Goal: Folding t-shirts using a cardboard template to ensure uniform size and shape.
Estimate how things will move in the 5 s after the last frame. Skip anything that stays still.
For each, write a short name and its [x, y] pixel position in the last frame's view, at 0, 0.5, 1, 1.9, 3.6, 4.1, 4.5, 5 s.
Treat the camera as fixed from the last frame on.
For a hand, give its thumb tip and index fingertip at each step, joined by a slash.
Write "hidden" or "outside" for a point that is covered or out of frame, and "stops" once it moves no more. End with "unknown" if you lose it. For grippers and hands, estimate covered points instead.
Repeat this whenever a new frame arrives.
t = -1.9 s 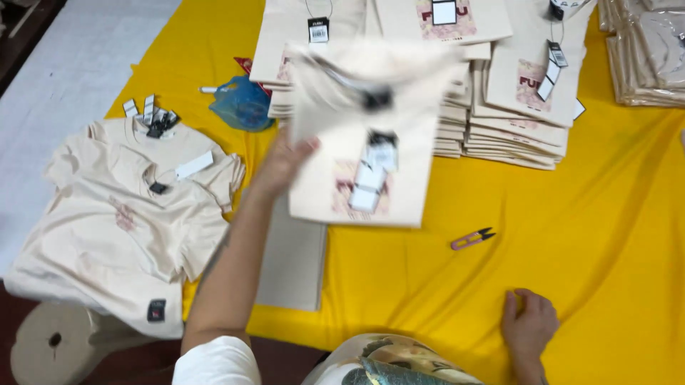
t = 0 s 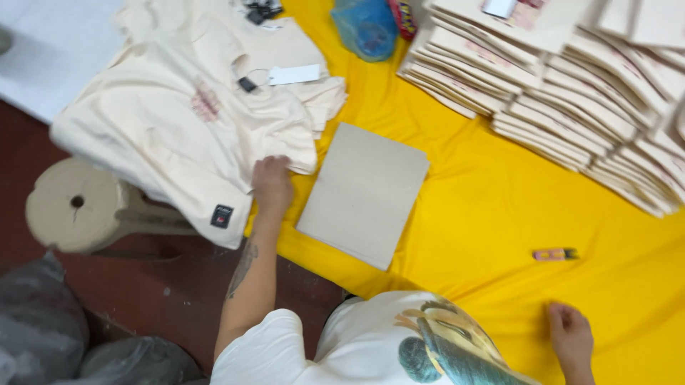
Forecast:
cream printed t-shirt with tags: [198, 118] [244, 203] [319, 346] outside outside outside outside outside
pink thread snips: [554, 255] [535, 251] [435, 186] stops
right hand: [551, 305]/[552, 308] [537, 242]/[555, 241] [438, 350]/[424, 268] outside unknown

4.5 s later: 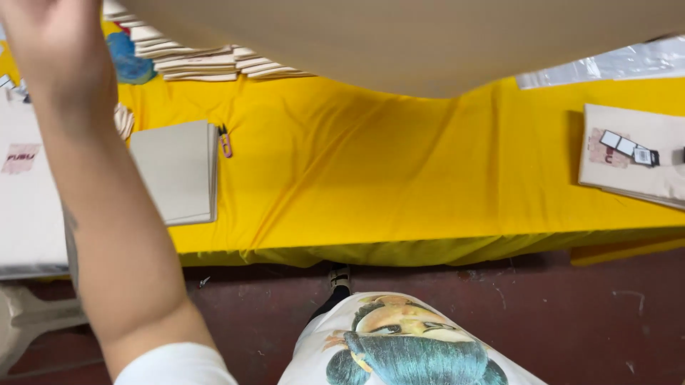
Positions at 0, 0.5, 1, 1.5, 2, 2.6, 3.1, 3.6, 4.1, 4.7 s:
cream printed t-shirt with tags: [407, 41] [371, 193] [413, 260] [358, 182] [343, 169] [349, 157] [375, 177] [360, 155] stops
gray cardboard template sheet: [173, 171] [173, 171] [173, 171] [173, 171] [173, 171] [173, 171] [173, 171] [164, 166] [149, 154] [392, 179]
left hand: [124, 21]/[118, 21] [233, 249]/[245, 241] [179, 179]/[175, 174] [255, 109]/[251, 113] [246, 222]/[237, 217] [234, 202]/[227, 193] [200, 175]/[180, 160] [199, 171]/[193, 176] [172, 160]/[172, 161] [397, 179]/[405, 162]

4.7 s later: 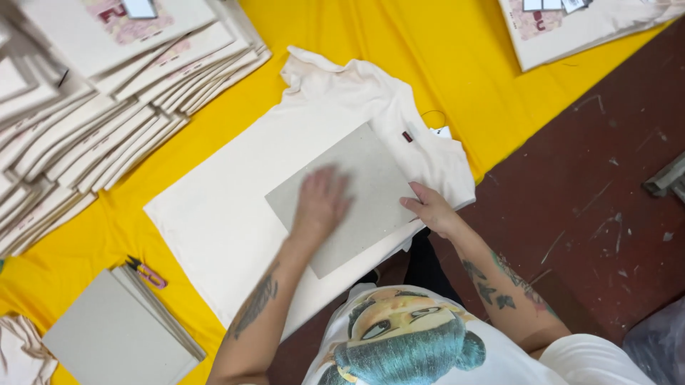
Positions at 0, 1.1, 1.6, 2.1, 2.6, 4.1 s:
cream printed t-shirt with tags: [289, 198] [289, 198] [289, 198] [289, 198] [311, 208] [325, 237]
gray cardboard template sheet: [345, 199] [382, 164] [379, 165] [380, 169] [385, 191] [385, 191]
left hand: [352, 204]/[347, 180] [383, 116]/[380, 97] [381, 115]/[381, 96] [367, 116]/[365, 98] [333, 125]/[320, 109] [191, 294]/[174, 288]
right hand: [401, 197]/[411, 182] [381, 169]/[381, 146] [377, 167]/[378, 141] [376, 168]/[377, 142] [379, 170]/[378, 143] [389, 159]/[388, 137]

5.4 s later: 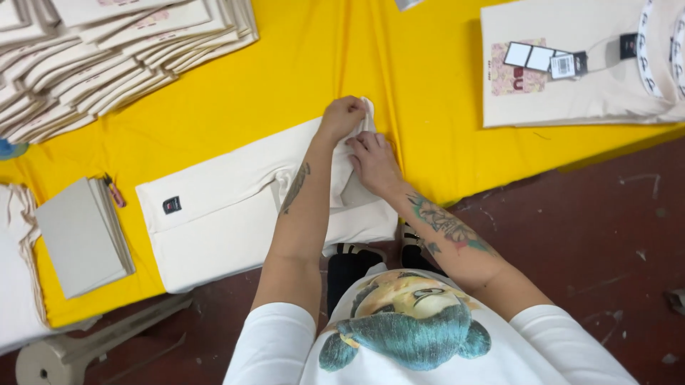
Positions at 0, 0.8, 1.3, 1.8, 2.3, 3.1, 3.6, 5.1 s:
cream printed t-shirt with tags: [268, 203] [257, 203] [263, 209] [249, 198] [257, 202] [221, 204] [230, 204] [239, 202]
left hand: [362, 107]/[363, 106] [370, 256]/[362, 252] [365, 255]/[357, 237] [305, 162]/[334, 162] [205, 273]/[204, 261] [142, 237]/[137, 237] [279, 187]/[283, 181] [269, 197]/[274, 189]
right hand: [350, 153]/[351, 142] [343, 161]/[338, 161] [349, 169]/[346, 172] [346, 178]/[347, 169] [349, 160]/[353, 158] [330, 161]/[336, 158] [336, 162]/[344, 159] [351, 150]/[355, 153]

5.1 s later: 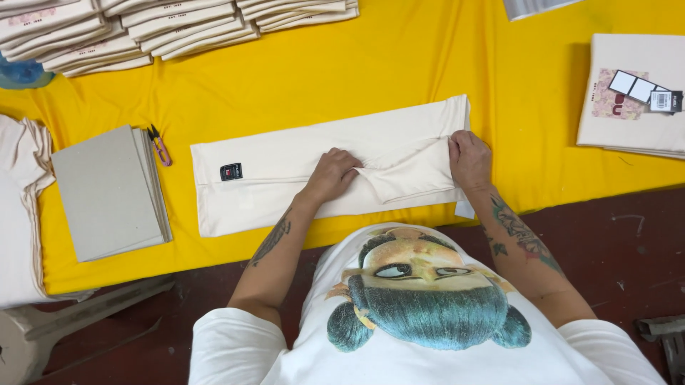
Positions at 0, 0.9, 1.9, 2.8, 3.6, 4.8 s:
cream printed t-shirt with tags: [334, 171] [336, 168] [428, 137] [448, 144] [436, 147] [448, 129]
left hand: [355, 172]/[361, 165] [263, 185]/[266, 173] [470, 108]/[460, 99] [404, 185]/[400, 157] [433, 182]/[433, 151] [419, 116]/[414, 99]
right hand: [450, 138]/[453, 141] [358, 199]/[355, 169] [373, 221]/[375, 205] [534, 151]/[539, 156] [514, 120]/[524, 122] [513, 136]/[496, 133]

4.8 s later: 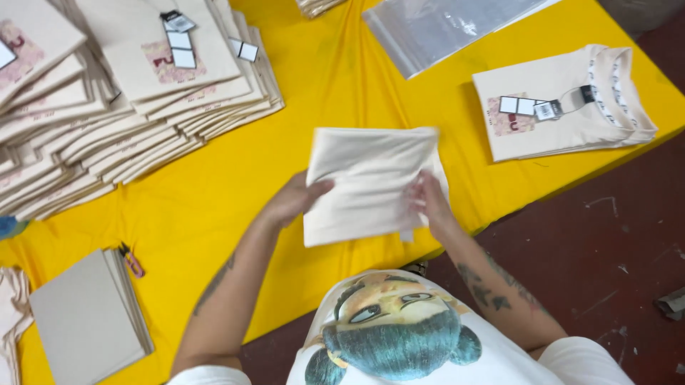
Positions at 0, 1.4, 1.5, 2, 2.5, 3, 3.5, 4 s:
cream printed t-shirt with tags: [372, 184] [355, 203] [356, 203] [354, 203] [355, 206] [355, 196] [354, 198] [342, 209]
left hand: [336, 185]/[333, 170] [380, 217]/[383, 201] [379, 216]/[380, 201] [389, 185]/[397, 176] [349, 193]/[359, 181] [372, 184]/[369, 184] [364, 188]/[359, 177] [352, 188]/[343, 177]
right hand: [432, 174]/[421, 174] [413, 221]/[415, 209] [412, 221]/[416, 207] [410, 220]/[413, 212] [413, 214]/[410, 199] [395, 165]/[409, 138] [388, 157]/[396, 150] [359, 182]/[353, 176]

